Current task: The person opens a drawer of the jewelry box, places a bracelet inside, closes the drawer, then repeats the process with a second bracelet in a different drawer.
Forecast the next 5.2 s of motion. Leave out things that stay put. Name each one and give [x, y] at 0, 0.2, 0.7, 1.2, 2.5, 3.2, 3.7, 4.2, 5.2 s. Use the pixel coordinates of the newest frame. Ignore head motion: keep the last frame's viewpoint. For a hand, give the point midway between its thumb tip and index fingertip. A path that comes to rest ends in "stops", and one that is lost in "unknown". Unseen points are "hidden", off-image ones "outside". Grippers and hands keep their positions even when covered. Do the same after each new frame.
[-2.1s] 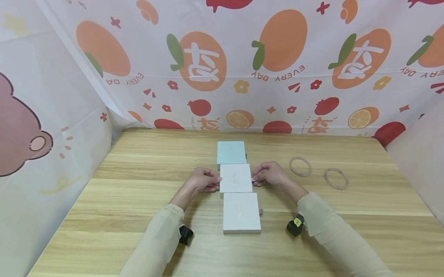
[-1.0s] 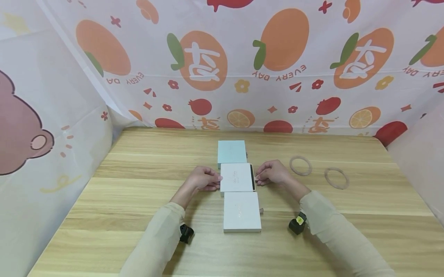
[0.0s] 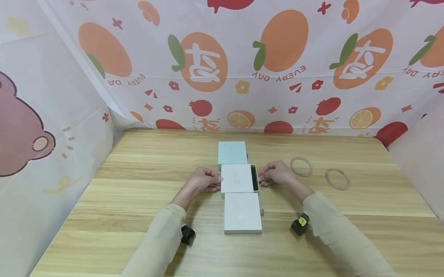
black-lined jewelry box drawer: [255, 178] [256, 179] [259, 179] [261, 179] [266, 179] stops
right hand: [250, 177] [251, 177] [257, 177] [262, 177] [272, 177] [272, 177] [274, 173] [285, 160] [306, 157]

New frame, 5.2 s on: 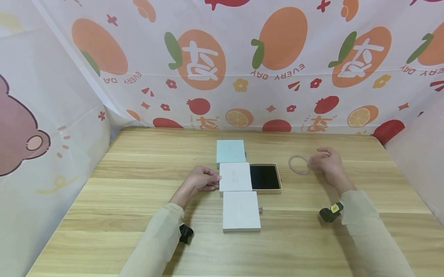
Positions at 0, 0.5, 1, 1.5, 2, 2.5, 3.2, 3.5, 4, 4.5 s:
pale pink bangle bracelet: [300, 165] [300, 165] [299, 165] [299, 166] [300, 167] [301, 168] [296, 164] [293, 164] [284, 165] [274, 169]
right hand: [304, 155] [303, 157] [301, 160] [302, 161] [301, 164] [301, 162] [298, 156] [294, 155] [284, 157] [274, 161]

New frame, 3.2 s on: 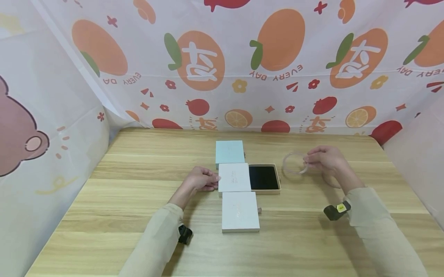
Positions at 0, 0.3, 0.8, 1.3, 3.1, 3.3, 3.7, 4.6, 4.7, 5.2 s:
pale pink bangle bracelet: [295, 165] [291, 164] [282, 165] [272, 170] [263, 176] stops
right hand: [296, 156] [292, 155] [283, 157] [272, 161] [264, 169] [265, 168] [268, 164] [273, 166] [272, 167] [269, 171]

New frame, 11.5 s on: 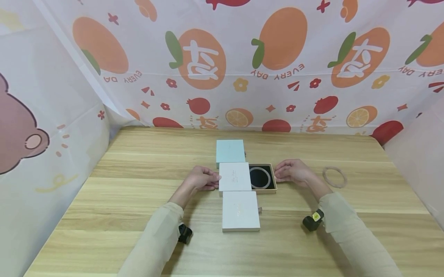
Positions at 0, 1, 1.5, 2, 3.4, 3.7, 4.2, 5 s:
right hand: [265, 173] [260, 172] [259, 172] [259, 172] [256, 172] [256, 172] [254, 172] [251, 172]

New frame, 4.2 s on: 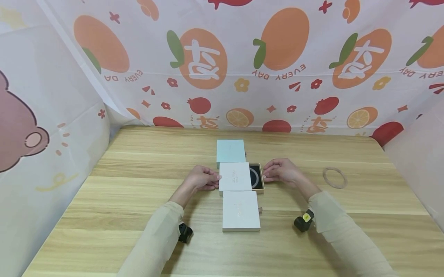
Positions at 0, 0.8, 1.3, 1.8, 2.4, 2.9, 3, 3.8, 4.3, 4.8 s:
right hand: [254, 172] [251, 172] [249, 171] [248, 171] [244, 172] [242, 172] [242, 172] [241, 172] [249, 171] [254, 172]

